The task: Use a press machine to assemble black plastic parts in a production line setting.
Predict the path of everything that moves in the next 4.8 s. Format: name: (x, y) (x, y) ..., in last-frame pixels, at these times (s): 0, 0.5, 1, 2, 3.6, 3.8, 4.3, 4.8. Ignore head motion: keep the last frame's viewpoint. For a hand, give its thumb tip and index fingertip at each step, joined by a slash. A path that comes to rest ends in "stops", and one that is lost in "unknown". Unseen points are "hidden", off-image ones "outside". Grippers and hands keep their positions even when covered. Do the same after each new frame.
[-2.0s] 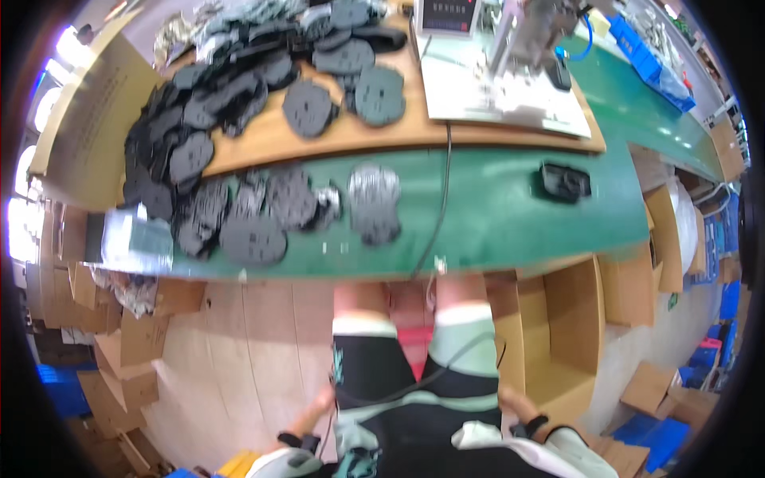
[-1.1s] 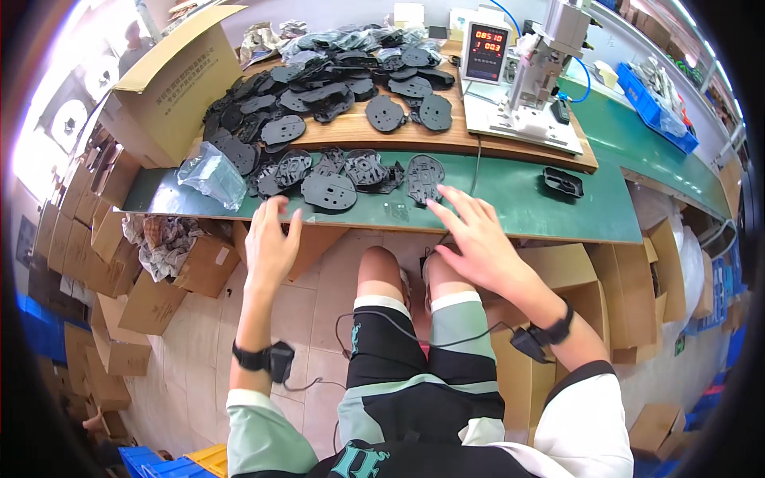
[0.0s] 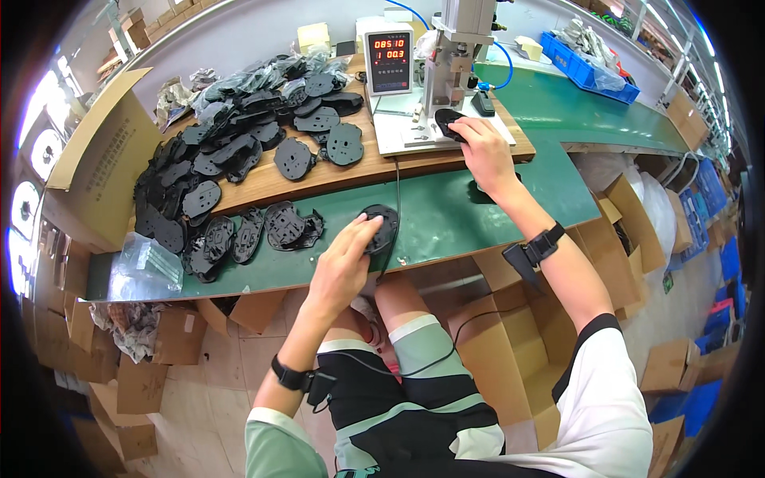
black oval plastic plate: (452, 124) (455, 126) (455, 128) (454, 128) (450, 127) (448, 126) (549, 250) (520, 351)
black oval plastic plate: (380, 229) (370, 221) (353, 209) (370, 206) (358, 217) (359, 220) (464, 126) (458, 121)
left hand: (357, 256)/(372, 225) (360, 257)/(364, 223) outside (380, 252)/(381, 223) (349, 236)/(357, 210) (353, 234)/(357, 210) (445, 158)/(470, 141) (450, 147)/(468, 131)
right hand: (464, 143)/(454, 126) (465, 147)/(455, 132) (467, 148)/(457, 132) (466, 143)/(455, 135) (463, 142)/(454, 135) (462, 140)/(453, 133) (547, 260)/(551, 250) (522, 354)/(524, 351)

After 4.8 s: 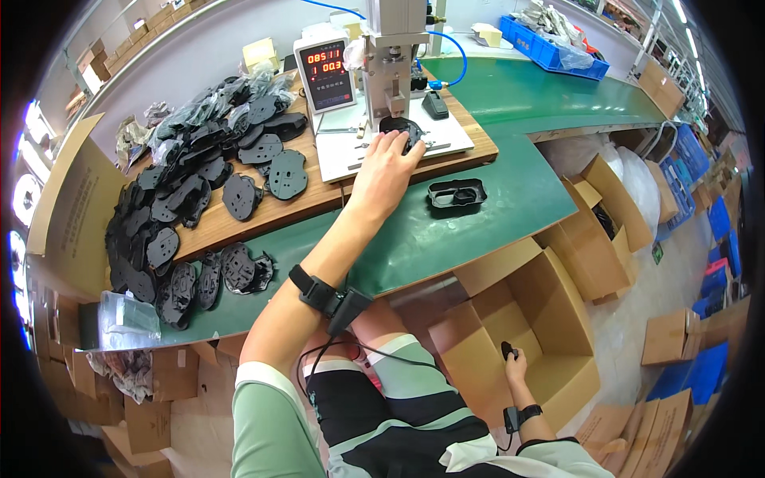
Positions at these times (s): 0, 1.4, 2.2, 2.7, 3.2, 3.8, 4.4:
black oval plastic plate: (402, 133) (402, 137) (400, 141) (400, 138) (545, 245) (510, 342) (493, 339)
black oval plastic plate: (238, 265) (238, 265) (244, 265) (232, 238) (398, 146) (400, 133) (399, 133)
left hand: (400, 160)/(418, 140) (396, 157)/(398, 138) (258, 288)/(252, 272) (240, 262)/(232, 239) (400, 185)/(421, 162) (405, 165)/(425, 143) (404, 166)/(425, 143)
right hand: (511, 352)/(513, 349) (424, 162)/(411, 138) (419, 151)/(408, 145) (412, 147)/(407, 144) (537, 256)/(545, 245) (513, 347)/(518, 343) (496, 337)/(497, 338)

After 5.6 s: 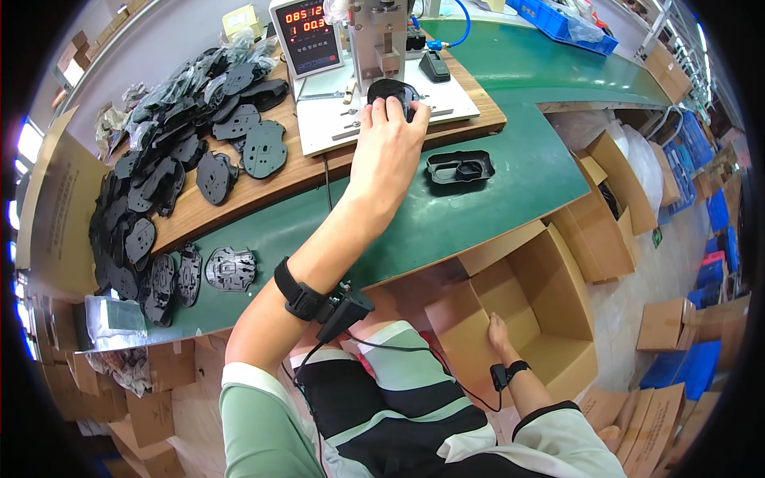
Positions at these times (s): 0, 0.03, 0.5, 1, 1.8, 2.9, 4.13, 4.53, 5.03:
black oval plastic plate: (392, 98) (391, 98) (391, 98) (399, 96) (390, 101) (411, 91) hidden hidden hidden
black oval plastic plate: (231, 269) (231, 269) (231, 269) (231, 269) (231, 269) (315, 200) (392, 98) (388, 98) (397, 101)
left hand: (396, 131)/(410, 104) (396, 131)/(409, 104) (392, 135)/(410, 109) (394, 129)/(410, 108) (376, 144)/(391, 98) (293, 252)/(313, 214) (392, 133)/(407, 104) (382, 130)/(394, 108) (386, 128)/(394, 106)
right hand: (494, 311)/(491, 314) (493, 311)/(490, 314) (490, 313)/(485, 317) (498, 296)/(494, 298) (410, 121)/(405, 108) (431, 103)/(423, 92) (489, 311)/(487, 310) (482, 304)/(475, 308) (495, 270)/(496, 249)

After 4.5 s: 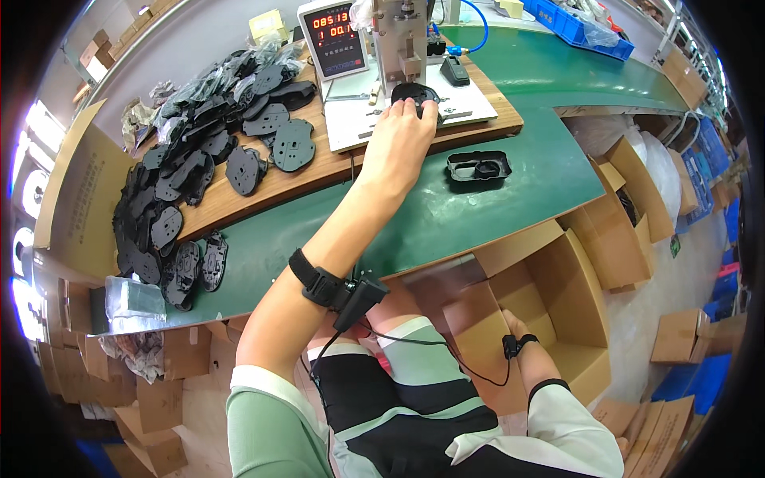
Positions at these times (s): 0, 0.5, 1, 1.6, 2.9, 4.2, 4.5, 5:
black oval plastic plate: (415, 100) (424, 104) (426, 107) (420, 106) (540, 319) hidden hidden hidden
black oval plastic plate: (293, 145) (293, 145) (293, 145) (292, 142) (421, 98) (418, 105) (420, 110) (413, 107)
left hand: (410, 130)/(420, 111) (413, 129)/(421, 109) (390, 122)/(396, 97) (293, 134)/(275, 105) (419, 124)/(436, 100) (413, 126)/(430, 102) (415, 125)/(426, 90) (274, 140)/(246, 122)
right hand: (503, 310)/(496, 314) (514, 268)/(515, 247) (447, 128)/(439, 111) (446, 125)/(436, 110) (544, 329)/(546, 323) (502, 286)/(497, 285) (446, 159)/(437, 121) (435, 130)/(422, 114)

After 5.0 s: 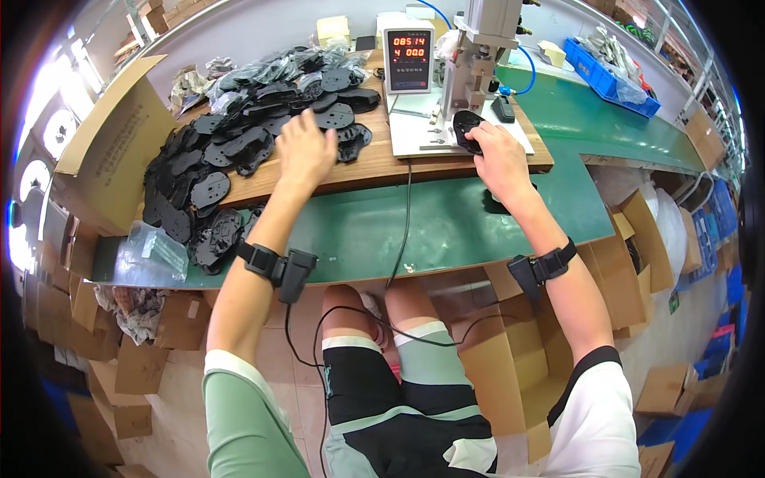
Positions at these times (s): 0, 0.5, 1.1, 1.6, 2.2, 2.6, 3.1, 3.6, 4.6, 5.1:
black oval plastic plate: (471, 131) (473, 132) (505, 134) (522, 327) (508, 338) hidden hidden hidden hidden hidden
black oval plastic plate: (306, 153) (303, 154) (450, 139) (482, 125) (484, 127) (478, 127) (482, 130) (474, 129) (481, 130) (565, 315)
black oval plastic plate: hidden hidden (307, 157) (307, 157) (307, 157) (307, 157) (307, 157) (307, 157) (342, 157) (474, 129)
left hand: (336, 134)/(313, 111) (298, 141)/(277, 123) (425, 165)/(447, 146) (470, 150)/(486, 138) (466, 153)/(484, 133) (464, 153)/(484, 130) (461, 153)/(481, 137) (461, 153)/(476, 130) (336, 183)/(343, 158) (463, 158)/(488, 135)
right hand: (481, 155)/(473, 139) (482, 154)/(475, 140) (501, 141)/(498, 129) (528, 340)/(531, 326) (509, 350)/(505, 350) (501, 339)/(494, 343) (501, 309)/(498, 306) (487, 151)/(483, 136) (489, 146)/(488, 136) (558, 323)/(567, 317)

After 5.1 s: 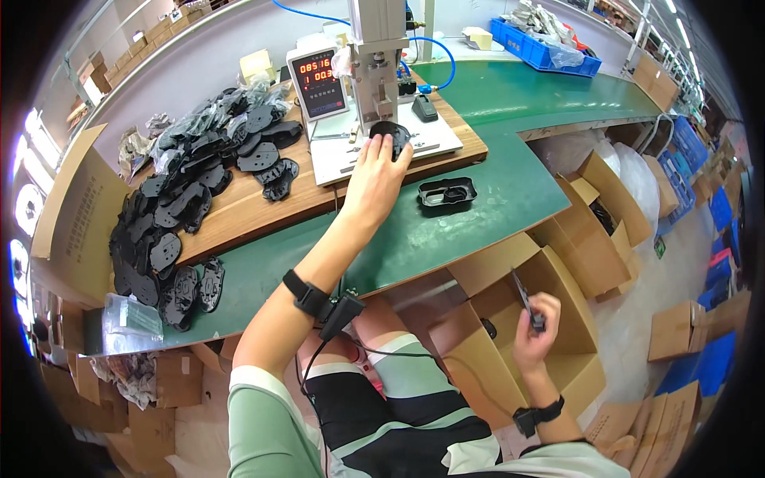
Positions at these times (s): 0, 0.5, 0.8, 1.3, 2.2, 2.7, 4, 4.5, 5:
black oval plastic plate: (527, 302) (503, 342) hidden hidden hidden hidden hidden hidden hidden
black oval plastic plate: (390, 139) (394, 137) (387, 138) (382, 143) (390, 141) (392, 142) (513, 344) hidden hidden
black oval plastic plate: (280, 174) (280, 174) (280, 174) (280, 174) (273, 175) (285, 200) (388, 135) stops
left hand: (385, 170)/(405, 141) (382, 169)/(400, 141) (381, 168)/(397, 140) (375, 169)/(390, 141) (305, 202)/(283, 175) (283, 218)/(285, 195) (392, 163)/(405, 141) (395, 160)/(405, 144) (384, 162)/(406, 112)
right hand: (524, 310)/(531, 303) (498, 345)/(500, 343) (482, 337)/(479, 342) (472, 320)/(468, 319) (411, 164)/(402, 145) (412, 164)/(403, 146) (517, 346)/(518, 344) (504, 339)/(503, 341) (421, 179)/(413, 146)

